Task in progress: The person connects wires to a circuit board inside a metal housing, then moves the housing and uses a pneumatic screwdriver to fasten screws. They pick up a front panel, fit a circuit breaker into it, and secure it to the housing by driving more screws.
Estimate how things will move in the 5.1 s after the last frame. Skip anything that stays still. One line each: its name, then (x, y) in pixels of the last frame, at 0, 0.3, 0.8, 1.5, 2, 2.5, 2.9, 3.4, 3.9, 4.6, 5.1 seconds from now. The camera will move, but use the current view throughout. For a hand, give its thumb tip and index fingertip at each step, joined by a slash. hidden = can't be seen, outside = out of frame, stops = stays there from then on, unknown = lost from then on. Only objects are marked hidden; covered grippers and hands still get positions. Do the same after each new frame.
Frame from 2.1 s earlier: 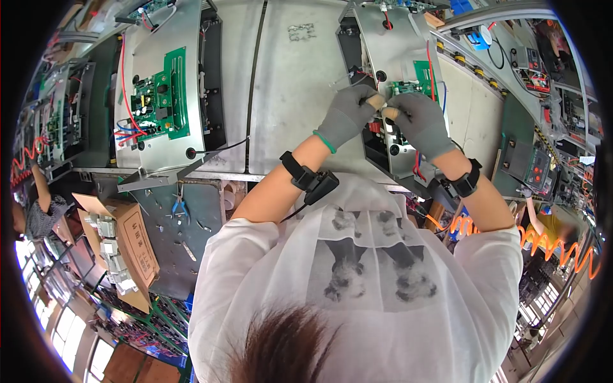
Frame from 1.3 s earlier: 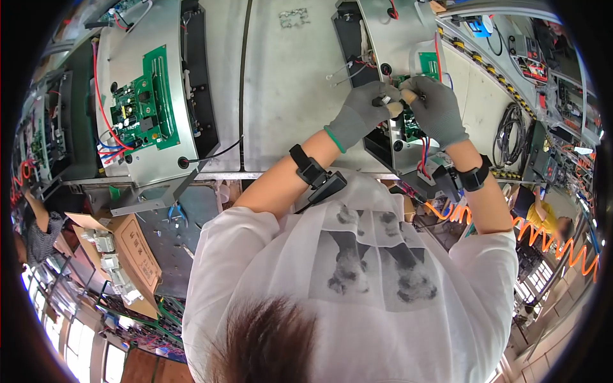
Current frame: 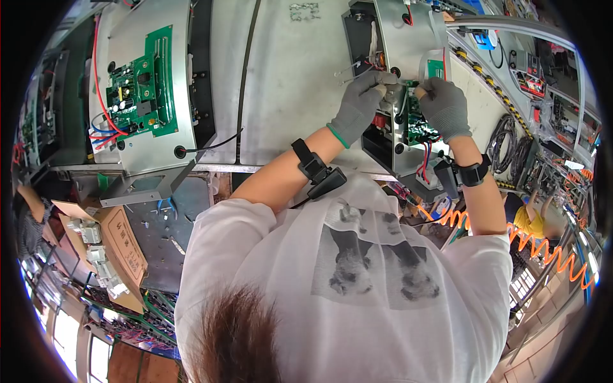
thin red and black wire: (369, 67) (386, 81) (387, 86) (408, 71) (409, 83) (409, 80) (409, 83) hidden hidden hidden (407, 81)
long red and blue wire pair: (446, 67) (446, 67) (446, 67) (446, 67) (446, 67) (446, 67) (446, 67) (446, 67) (446, 67) (459, 118) (435, 150)
left hand: (383, 88)/(395, 80) (382, 86)/(389, 73) (387, 83)/(392, 81) (426, 108)/(404, 89) (403, 94)/(403, 87) (401, 93)/(402, 86) (402, 94)/(401, 89) (397, 94)/(396, 88) (421, 87)/(420, 80) (452, 156)/(451, 116) (417, 162)/(415, 156)
right hand: (421, 91)/(424, 90) (418, 90)/(421, 93) (397, 118)/(403, 99) (423, 78)/(421, 83) (419, 92)/(424, 91) (417, 90)/(424, 94) (415, 96)/(422, 96) (416, 100)/(422, 96) (472, 183)/(476, 173) (476, 149)/(472, 135) (451, 183)/(456, 168)

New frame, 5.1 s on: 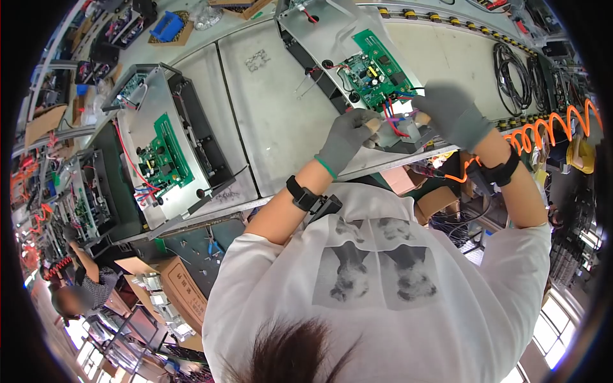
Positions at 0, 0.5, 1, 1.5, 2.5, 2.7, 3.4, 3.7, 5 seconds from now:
long red and blue wire pair: (397, 103) (391, 110) (385, 111) (382, 116) (381, 120) (377, 122) (373, 125) (375, 124) (379, 122)
left hand: (376, 121)/(377, 118) (376, 136)/(370, 130) (375, 135)/(371, 123) (375, 131)/(372, 125) (361, 123)/(366, 125) (365, 127)/(368, 129) (372, 121)/(371, 122) (372, 122)/(371, 124) (353, 131)/(355, 130)
right hand: (426, 122)/(418, 104) (421, 108)/(416, 109) (419, 111)/(413, 112) (406, 113)/(402, 114) (413, 123)/(406, 116) (411, 123)/(404, 117) (401, 124)/(406, 119) (419, 125)/(407, 117) (414, 115)/(411, 106)

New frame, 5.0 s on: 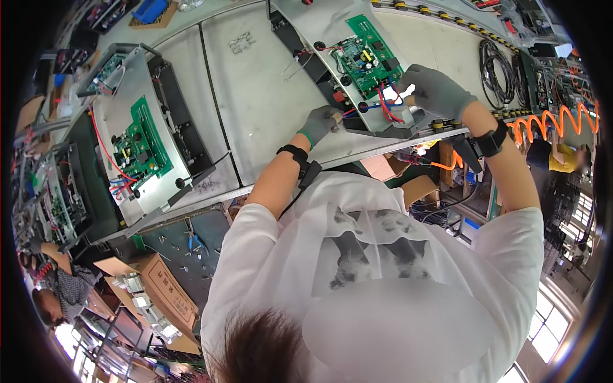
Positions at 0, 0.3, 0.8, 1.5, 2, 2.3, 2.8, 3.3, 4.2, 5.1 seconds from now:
metal housing with circuit boards: (350, 59) (350, 59) (350, 50) (329, 80) (311, 85) (316, 86) (368, 75) (379, 81) (366, 81) (381, 75)
long red and blue wire pair: (375, 105) (428, 79) stops
gray conveyor pallet board: (287, 91) (287, 91) (287, 91) (287, 91) (287, 91) (294, 68) (333, 76) (339, 73) stops
left hand: (341, 116)/(342, 115) (312, 98)/(303, 88) (305, 33)/(300, 42) (292, 43)/(294, 45) (208, 112)/(218, 111) (219, 109)/(233, 105) (291, 86)/(298, 92) (249, 129)/(246, 116) (259, 128)/(256, 121) (230, 116)/(231, 114)
right hand: (410, 100)/(407, 92) (424, 142)/(431, 138) (367, 138)/(379, 118) (412, 83)/(409, 70) (395, 89)/(406, 72) (402, 93)/(410, 82) (447, 88)/(453, 78) (450, 89)/(454, 81) (442, 104)/(449, 104) (399, 155)/(409, 156)

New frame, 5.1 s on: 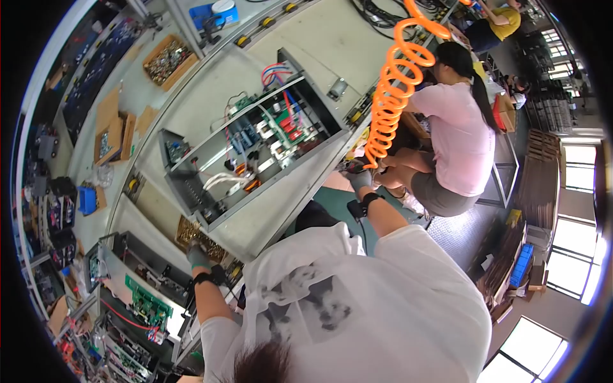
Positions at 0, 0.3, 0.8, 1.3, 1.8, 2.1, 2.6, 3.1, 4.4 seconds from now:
red pneumatic screwdriver: (354, 168) (359, 169) (417, 176) (419, 201) (409, 196) (402, 193) (391, 192) (375, 187) (349, 193)
left hand: (193, 240)/(193, 238) (177, 255)/(179, 251) (210, 215)/(218, 209) (300, 181)/(278, 173) (288, 177)/(278, 171) (288, 173)/(280, 167) (291, 175)/(283, 166) (265, 215)/(276, 211) (273, 217)/(288, 219)
right hand: (341, 174)/(352, 164) (348, 174)/(354, 166) (439, 170)/(429, 149) (407, 214)/(407, 191) (394, 209)/(393, 188) (384, 208)/(384, 185) (370, 209)/(371, 187) (370, 195)/(360, 168) (362, 195)/(352, 153)

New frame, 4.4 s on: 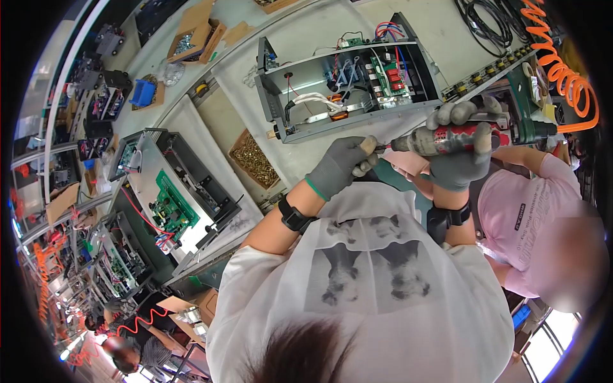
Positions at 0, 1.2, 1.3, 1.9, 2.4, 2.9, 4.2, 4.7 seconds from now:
red pneumatic screwdriver: (455, 140) (480, 96) (482, 82) (445, 54) (430, 62) (433, 59) (426, 66) (433, 62)
small silver wrench: hidden (397, 138) (394, 133) (379, 103) (374, 116) (367, 128) hidden hidden
left hand: (374, 140)/(382, 151) (371, 102)/(384, 117) (359, 98)/(358, 100) (366, 98)/(371, 93) (353, 112)/(354, 107) (357, 124)/(362, 119) (346, 109)/(345, 107) (350, 104)/(344, 104)
right hand: (486, 130)/(483, 96) (512, 86)/(500, 62) (513, 70)/(497, 47) (457, 32)/(442, 25) (437, 42)/(418, 37) (435, 41)/(408, 36) (428, 45)/(401, 40) (438, 42)/(416, 33)

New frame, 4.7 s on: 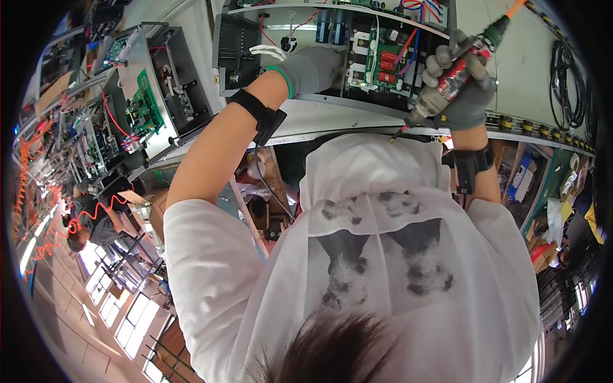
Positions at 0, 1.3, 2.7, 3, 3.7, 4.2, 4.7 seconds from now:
red pneumatic screwdriver: (452, 79) (364, 71) (340, 72) (330, 73) (351, 82) (475, 119) (479, 105)
left hand: (333, 69)/(330, 65) (325, 73)/(323, 67) (324, 79)/(327, 68) (319, 81)/(321, 70) (321, 70)/(319, 63) (350, 113)/(365, 96) (349, 87)/(371, 85)
right hand: (476, 61)/(453, 31) (320, 77)/(320, 48) (310, 74)/(317, 46) (301, 76)/(310, 45) (318, 77)/(332, 21) (502, 119)/(526, 79) (507, 104)/(526, 64)

